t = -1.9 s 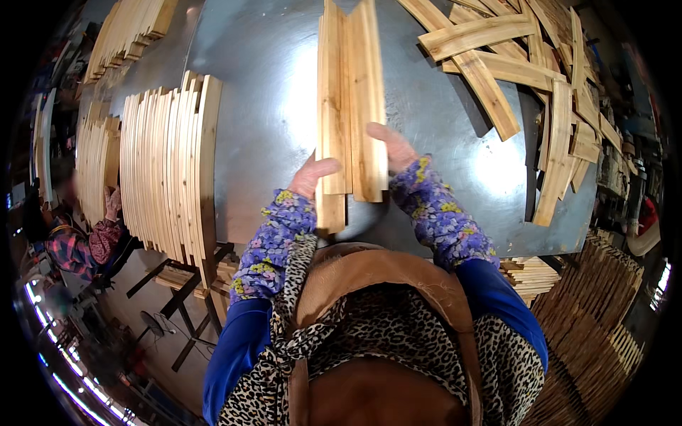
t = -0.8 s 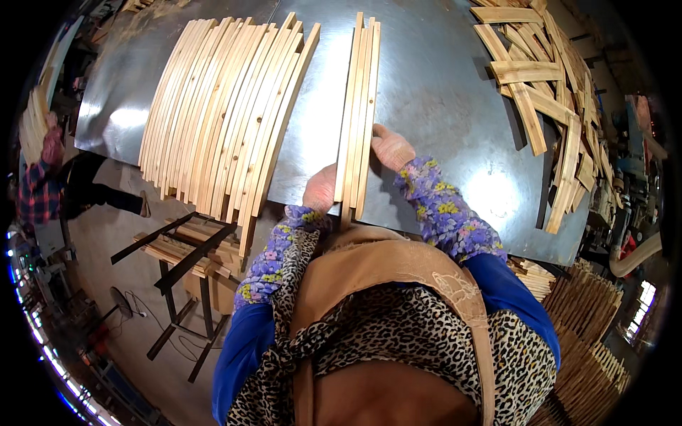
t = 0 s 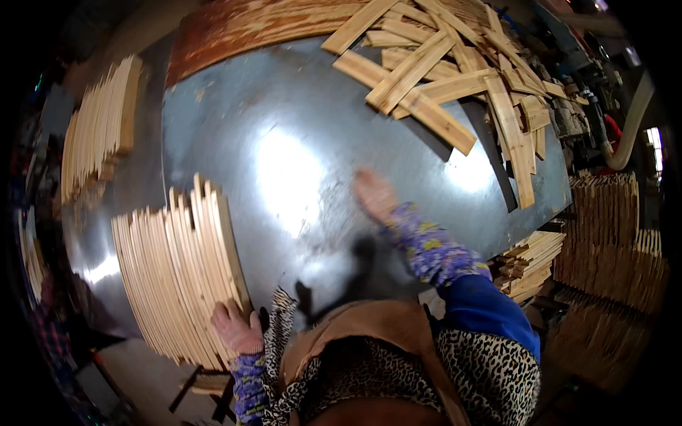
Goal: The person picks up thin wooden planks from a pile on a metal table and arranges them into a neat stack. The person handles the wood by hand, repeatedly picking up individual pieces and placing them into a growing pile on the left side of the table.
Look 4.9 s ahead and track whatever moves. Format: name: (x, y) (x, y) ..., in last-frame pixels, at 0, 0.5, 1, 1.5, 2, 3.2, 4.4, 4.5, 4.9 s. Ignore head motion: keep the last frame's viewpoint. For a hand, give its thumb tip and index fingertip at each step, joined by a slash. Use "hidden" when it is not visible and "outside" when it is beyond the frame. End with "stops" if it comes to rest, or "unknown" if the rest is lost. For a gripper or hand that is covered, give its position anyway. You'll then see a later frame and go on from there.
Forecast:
bundle of wooden planks: (221, 250) (202, 250) (202, 250) (202, 250) (202, 250) (202, 250) hidden hidden hidden
wooden plank: (360, 23) (368, 16) (363, 79) (325, 185) (280, 253) (226, 306) hidden hidden hidden
wooden plank: (410, 70) (410, 70) (391, 118) (329, 173) (284, 222) (234, 293) hidden hidden hidden
wooden plank: (448, 88) (445, 96) (417, 132) (366, 185) (309, 214) (245, 270) hidden hidden hidden
wooden plank: (410, 98) (410, 98) (376, 191) (403, 264) (403, 264) (251, 261) hidden hidden hidden
wooden plank: hidden hidden hidden hidden hidden hidden (482, 90) (468, 116) (412, 152)
left hand: (252, 317)/(229, 300) (345, 65)/(328, 46) (324, 152)/(311, 128) (343, 237)/(327, 217) (278, 264)/(292, 268) (264, 313)/(252, 310) (455, 186)/(444, 183) (459, 178)/(449, 173) (421, 172)/(409, 171)
right hand: (355, 186)/(357, 173) (448, 95)/(442, 97) (413, 150)/(414, 140) (332, 204)/(332, 192) (314, 241)/(318, 205) (241, 264)/(250, 237) (480, 149)/(485, 135) (473, 180)/(468, 162) (471, 98)/(467, 82)

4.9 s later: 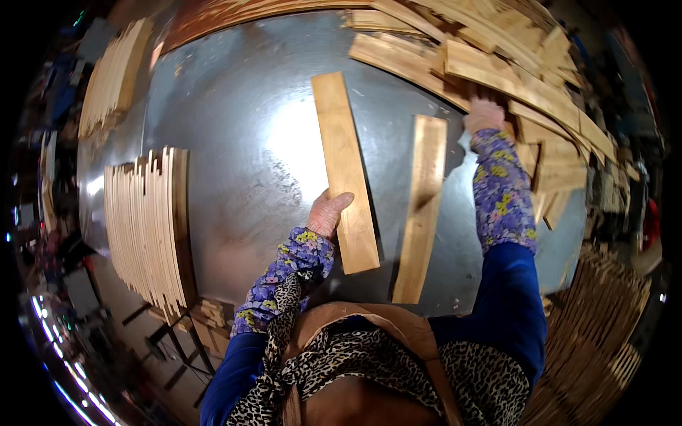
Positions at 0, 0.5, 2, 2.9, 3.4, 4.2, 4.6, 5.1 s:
wooden plank: (422, 208) (422, 208) (422, 208) (422, 208) (422, 208) (379, 182) (211, 160) outside
wooden plank: (345, 170) (245, 111) (188, 49) stops
wooden plank: (410, 66) (394, 100) (211, 118) (210, 29) stops
wooden plank: hidden hidden hidden (317, 101) (199, 33) (198, 27) stops
wooden plank: hidden hidden hidden (448, 62) (429, 79) (253, 168) (189, 161) (398, 69)
left hand: (351, 195)/(350, 187) (226, 137)/(226, 132) (202, 160)/(207, 149) (278, 149)/(278, 131) (219, 67)/(212, 54) (235, 229)/(241, 220) (189, 240)/(195, 228) (245, 2)/(251, 11)
right hand: (471, 118)/(474, 97) (409, 130)/(425, 124) (308, 230)/(312, 214) (445, 129)/(468, 110) (457, 145)/(484, 114) (361, 189)/(379, 175) (210, 269)/(212, 257) (338, 205)/(342, 178)

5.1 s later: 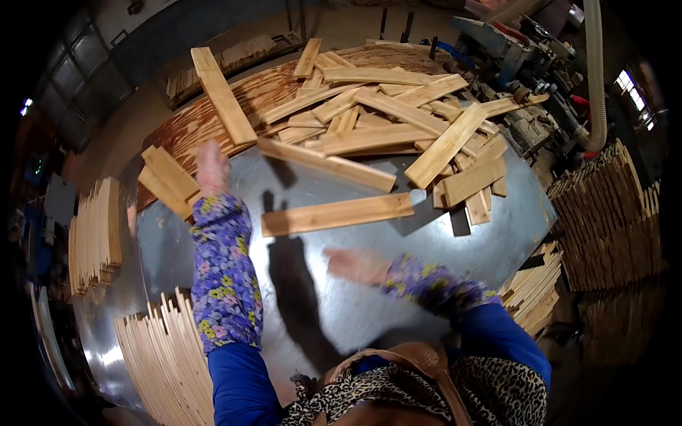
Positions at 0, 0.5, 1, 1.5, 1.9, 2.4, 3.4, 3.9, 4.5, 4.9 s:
wooden plank: (224, 96) (248, 101) stops
wooden plank: (325, 163) (320, 180) (320, 180) hidden hidden hidden hidden hidden hidden hidden
wooden plank: (403, 112) (403, 112) (347, 163) (371, 184) (350, 217) (350, 217) hidden hidden hidden hidden
wooden plank: hidden (340, 129) (347, 122) (378, 210) (359, 225) (359, 225) hidden hidden hidden hidden
wooden plank: hidden hidden hidden (325, 95) (318, 95) (324, 133) hidden hidden hidden hidden
knotty wooden plank: hidden hidden hidden hidden hidden hidden (288, 233) (215, 326) (169, 342) (169, 342)
wooden plank: hidden hidden hidden hidden hidden hidden (272, 294) (241, 285) (226, 343) (214, 337)
wooden plank: hidden hidden hidden hidden hidden hidden hidden hidden (155, 269) (162, 250)
bundle of wooden planks: hidden hidden hidden hidden hidden hidden hidden hidden (237, 264) (240, 246)
left hand: (213, 150)/(218, 156) (316, 154)/(301, 143) (317, 122)/(300, 118) (364, 266)/(352, 250) (338, 279)/(336, 272) (303, 195)/(276, 183) (228, 361)/(217, 355) (220, 376)/(218, 365) (201, 347)/(191, 337) (177, 277)/(166, 267)
right hand: (330, 272)/(324, 254) (362, 104)/(369, 101) (348, 128)/(362, 124) (403, 233)/(404, 228) (315, 106)/(318, 89) (334, 141)/(326, 120) (263, 183)/(261, 187) (236, 303)/(242, 269) (224, 354)/(241, 341) (291, 266)/(287, 233)

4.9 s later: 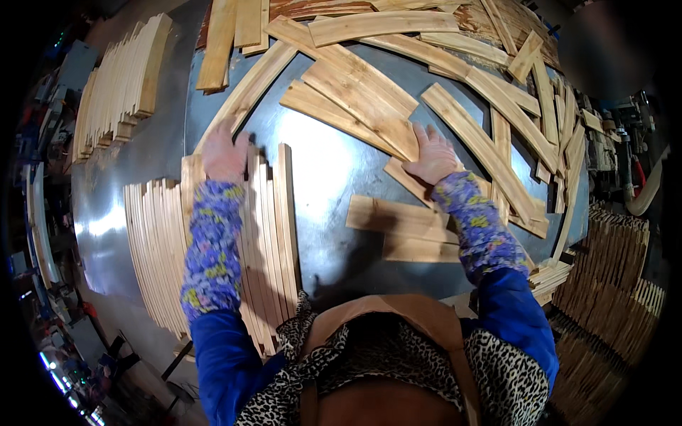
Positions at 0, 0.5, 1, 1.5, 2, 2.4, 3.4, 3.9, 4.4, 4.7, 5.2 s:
knotty wooden plank: (192, 202) (192, 202) (192, 202) (192, 202) (192, 202) (196, 264) (214, 282) stops
wooden plank: (245, 94) (230, 91) (204, 119) (308, 213) (289, 230) hidden hidden hidden hidden hidden hidden
bundle of wooden planks: (368, 119) (381, 132) (386, 180) (378, 223) (330, 258) (308, 258) (339, 248) (339, 248) (339, 248) hidden hidden
wooden plank: (400, 218) (400, 218) (400, 218) (400, 218) (400, 218) (400, 218) (476, 251) (418, 301) (379, 267) (355, 279) hidden
pair of wooden planks: (480, 144) (480, 144) (480, 144) (480, 144) (480, 144) (480, 144) (485, 145) (496, 186) (348, 231) (335, 237) (336, 242)
wooden plank: hidden hidden hidden hidden hidden (483, 158) (483, 158) (483, 158) (483, 158) (483, 158) (471, 192)
wooden plank: (424, 249) (424, 249) (424, 249) (424, 249) (424, 249) (424, 249) (424, 249) (424, 249) (424, 249) (424, 249) (436, 236)
left hand: (248, 134)/(232, 120) (234, 117)/(220, 87) (211, 147)/(194, 111) (307, 258)/(286, 243) (320, 277)/(317, 256) (204, 308)/(196, 298) (401, 259)/(406, 226) (366, 330)/(360, 307) (352, 271)/(333, 257) (366, 291)/(349, 279) (440, 228)/(430, 218)
right hand: (406, 163)/(416, 126) (417, 186)/(422, 146) (393, 188)/(382, 203) (383, 221)/(368, 228) (356, 246)/(345, 243) (327, 287)/(328, 262) (507, 186)/(517, 156) (517, 219)/(509, 188) (364, 265)/(355, 250) (391, 249)/(392, 233) (467, 222)/(461, 220)

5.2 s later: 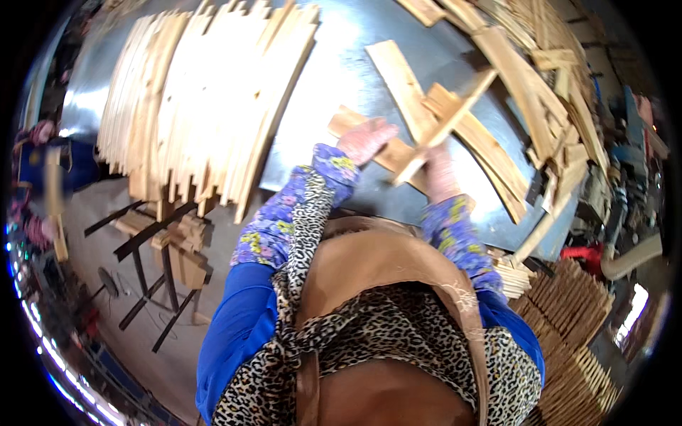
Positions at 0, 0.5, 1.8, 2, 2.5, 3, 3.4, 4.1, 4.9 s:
wooden plank: (445, 126) (353, 141) (331, 81) (318, 75) (343, 104) (295, 99) (299, 110) hidden hidden
wooden plank: (480, 138) (473, 136) (248, 116) (248, 116) (244, 124) (176, 157) hidden hidden hidden
wooden plank: (405, 96) (405, 96) (403, 126) (402, 121) (362, 98) (303, 99) (308, 112) (299, 106) hidden
wooden plank: (389, 152) (398, 166) (377, 146) (387, 143) (347, 117) (289, 101) (296, 116) (287, 103) hidden
wooden plank: hidden hidden (485, 165) (485, 165) (485, 165) (485, 165) (485, 165) (469, 127) (324, 75)
wooden plank: hidden (499, 118) (499, 118) (499, 118) (499, 118) (499, 118) (499, 118) (499, 118) (463, 97)
left hand: (396, 140)/(391, 133) (305, 192)/(296, 183) (291, 160)/(278, 134) (293, 153)/(276, 132) (302, 198)/(291, 174) (264, 197)/(259, 193) (242, 210)/(237, 203) (407, 178)/(404, 169) (296, 140)/(283, 110)
right hand: (429, 148)/(423, 146) (475, 162)/(486, 130) (398, 199)/(424, 164) (382, 155)/(402, 130) (330, 123)/(345, 120) (283, 140)/(303, 119) (287, 142)/(311, 120) (474, 170)/(482, 147) (478, 96)/(474, 92)

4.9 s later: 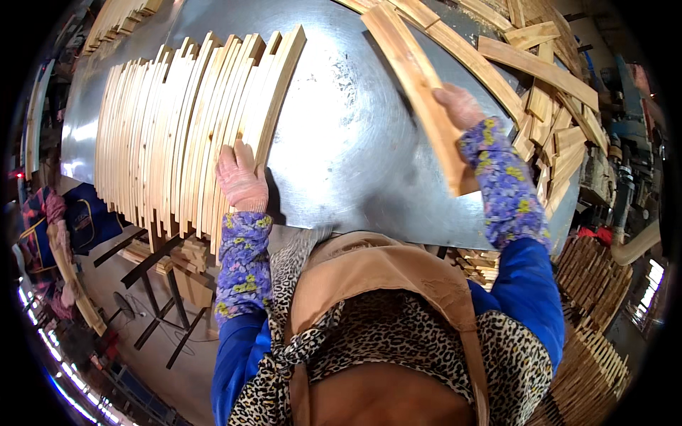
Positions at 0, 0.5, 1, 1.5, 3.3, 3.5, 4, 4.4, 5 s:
wooden plank: (272, 106) (256, 94) hidden hidden hidden hidden hidden hidden hidden
wooden plank: (424, 96) (296, 98) (281, 108) (281, 108) hidden hidden hidden hidden hidden
wooden plank: hidden outside outside (357, 8) (235, 135) (235, 135) (235, 135) (235, 135) hidden
wooden plank: hidden outside outside outside (406, 73) (395, 71) (275, 128) (241, 162) (241, 162)
wooden plank: (541, 69) (541, 69) (541, 69) (541, 69) (541, 69) (545, 76) (410, 62) (262, 18) outside
left hand: (261, 167)/(244, 144) (274, 141)/(257, 124) outside/(331, 1) (363, 20)/(351, 22) (430, 120)/(425, 124) (422, 125)/(418, 120) (263, 192)/(241, 174) (279, 102)/(254, 84) outside
right hand: (433, 94)/(433, 89) (298, 131)/(296, 114) outside (402, 21)/outside (473, 95)/(470, 88) (518, 72)/(515, 70) (400, 94)/(393, 86) (299, 71)/(301, 66) (495, 45)/(518, 53)

